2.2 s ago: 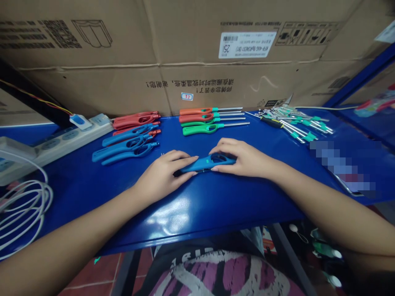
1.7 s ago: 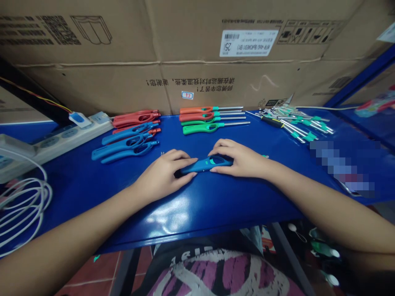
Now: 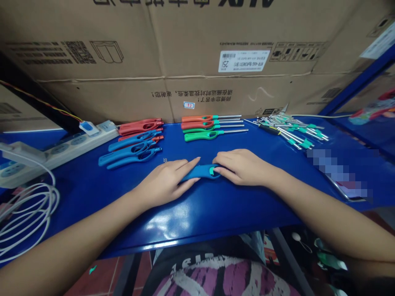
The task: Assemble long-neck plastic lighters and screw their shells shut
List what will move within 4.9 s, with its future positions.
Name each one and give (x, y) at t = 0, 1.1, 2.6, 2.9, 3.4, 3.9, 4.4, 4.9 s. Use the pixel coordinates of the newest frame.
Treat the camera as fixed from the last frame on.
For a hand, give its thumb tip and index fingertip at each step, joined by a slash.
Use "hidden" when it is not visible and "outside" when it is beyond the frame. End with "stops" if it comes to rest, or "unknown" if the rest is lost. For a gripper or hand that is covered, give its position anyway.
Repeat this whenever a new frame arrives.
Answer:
blue long-neck lighter: (211, 171) (211, 162) (209, 168) (209, 166) (213, 165) (218, 168) (221, 178) (218, 179)
black and yellow screwdriver: (267, 128) (267, 128) (267, 128) (267, 128) (263, 125) (280, 116) (175, 145) (169, 150)
left hand: (196, 180)/(201, 162) (191, 172)/(195, 162) (191, 176)/(194, 169) (195, 174)/(196, 161) (191, 174)/(195, 162) (193, 182)/(200, 171) (199, 191)/(205, 179) (196, 191)/(205, 180)
right hand: (214, 172)/(214, 166) (219, 168)/(213, 155) (219, 167)/(218, 166) (220, 165)/(223, 163) (262, 127)/(265, 122) (273, 114)/(275, 113) (188, 137)/(190, 138) (181, 142)/(184, 144)

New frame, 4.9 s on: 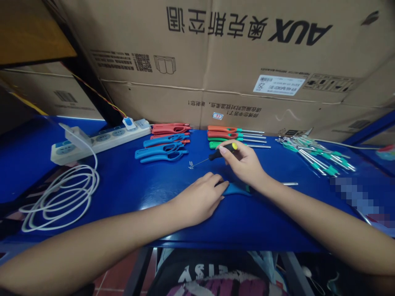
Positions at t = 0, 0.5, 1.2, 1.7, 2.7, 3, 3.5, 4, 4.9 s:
blue long-neck lighter: (244, 189) (245, 189) (248, 188) (248, 188) (252, 190) (252, 190) (252, 190) (252, 190) (261, 189)
black and yellow screwdriver: (217, 155) (219, 154) (226, 157) (228, 158) (230, 156) (228, 158) (229, 156) (230, 155) (258, 152)
small silver screw: hidden hidden (197, 165) (197, 165) (197, 165) (198, 166) (199, 161) (198, 160) (223, 173)
left hand: (223, 196)/(230, 188) (222, 196)/(230, 187) (225, 194)/(234, 184) (225, 194)/(233, 183) (228, 198)/(236, 188) (227, 198)/(237, 188) (227, 197)/(237, 187) (228, 197)/(237, 187) (228, 176)/(226, 174)
right hand: (219, 149)/(218, 150) (221, 149)/(218, 150) (232, 151)/(227, 153) (232, 156)/(228, 153) (235, 152)/(230, 152) (230, 156)/(227, 154) (234, 154)/(230, 151) (235, 152)/(231, 151) (268, 132)/(261, 144)

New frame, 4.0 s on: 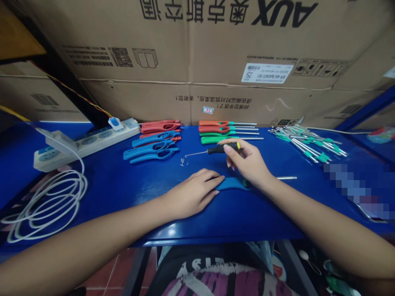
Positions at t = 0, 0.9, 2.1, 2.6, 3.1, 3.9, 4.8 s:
blue long-neck lighter: (242, 183) (249, 181) (249, 181) (249, 181) (251, 181) (250, 181) (245, 182)
black and yellow screwdriver: (215, 150) (244, 145) (239, 163) (246, 158) (250, 153) (248, 161) (230, 159)
small silver screw: (186, 157) (212, 168) (222, 195) (219, 187) (220, 186) (221, 190) (222, 185)
left hand: (219, 192)/(229, 181) (217, 171)/(216, 169) (210, 179)/(220, 174) (220, 194)/(226, 182) (225, 189)/(227, 188) (225, 196)/(222, 195) (218, 189)/(212, 188)
right hand: (223, 146)/(220, 145) (255, 122)/(249, 135) (234, 151)/(237, 160) (251, 139)/(247, 147) (259, 132)/(253, 143) (251, 141)/(248, 151) (223, 174)/(222, 136)

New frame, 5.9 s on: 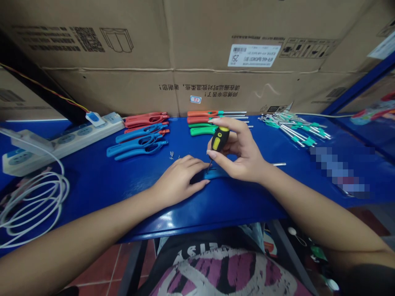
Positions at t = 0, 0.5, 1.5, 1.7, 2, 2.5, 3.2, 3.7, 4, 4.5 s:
left hand: (209, 182)/(213, 168) (209, 182)/(212, 170) (210, 181)/(209, 174) (209, 182)/(209, 174) (209, 182)/(209, 174) stops
right hand: (211, 157)/(211, 124) (212, 161)/(206, 123) (209, 160)/(204, 128) (211, 153)/(207, 123) (215, 147)/(207, 121) (219, 141)/(209, 117) (223, 140)/(208, 120) (214, 147)/(208, 128) (214, 148)/(205, 125) (228, 137)/(210, 118)

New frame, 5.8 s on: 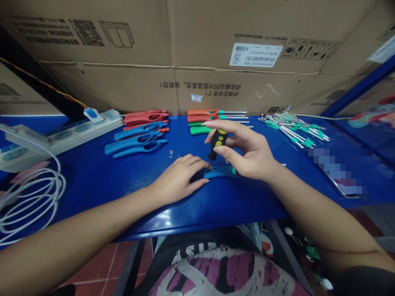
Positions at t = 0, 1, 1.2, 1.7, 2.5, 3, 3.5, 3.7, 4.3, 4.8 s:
black and yellow screwdriver: (216, 146) (218, 145) (218, 142) (222, 146) (217, 147) (224, 149) (217, 148) (219, 150) (218, 149) (284, 113)
right hand: (216, 148)/(205, 124) (217, 146)/(208, 127) (224, 137)/(207, 115) (216, 145)/(210, 126) (223, 144)/(204, 126) (216, 152)/(213, 136) (223, 146)/(203, 129) (213, 154)/(204, 132) (213, 150)/(203, 140) (274, 109)/(275, 108)

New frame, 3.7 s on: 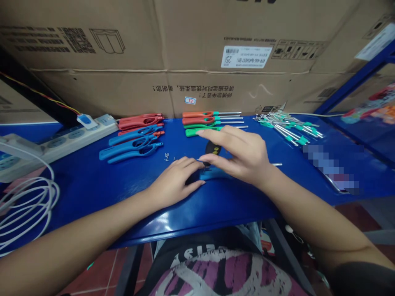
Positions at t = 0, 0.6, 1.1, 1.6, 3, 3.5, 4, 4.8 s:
blue long-neck lighter: (226, 172) (227, 171) (227, 169) (213, 126) stops
black and yellow screwdriver: (210, 152) (210, 150) (277, 112) (276, 113) hidden hidden hidden (263, 135)
left hand: (205, 182)/(206, 170) (205, 182)/(207, 170) (207, 178)/(209, 167) (197, 130)/(198, 126) (198, 134)/(200, 126) stops
right hand: (205, 156)/(195, 135) (204, 153)/(194, 143) (266, 108)/(267, 107) (267, 115)/(266, 112) (254, 137)/(247, 130) (248, 134)/(241, 125) (233, 135)/(227, 122) (233, 137)/(230, 133)

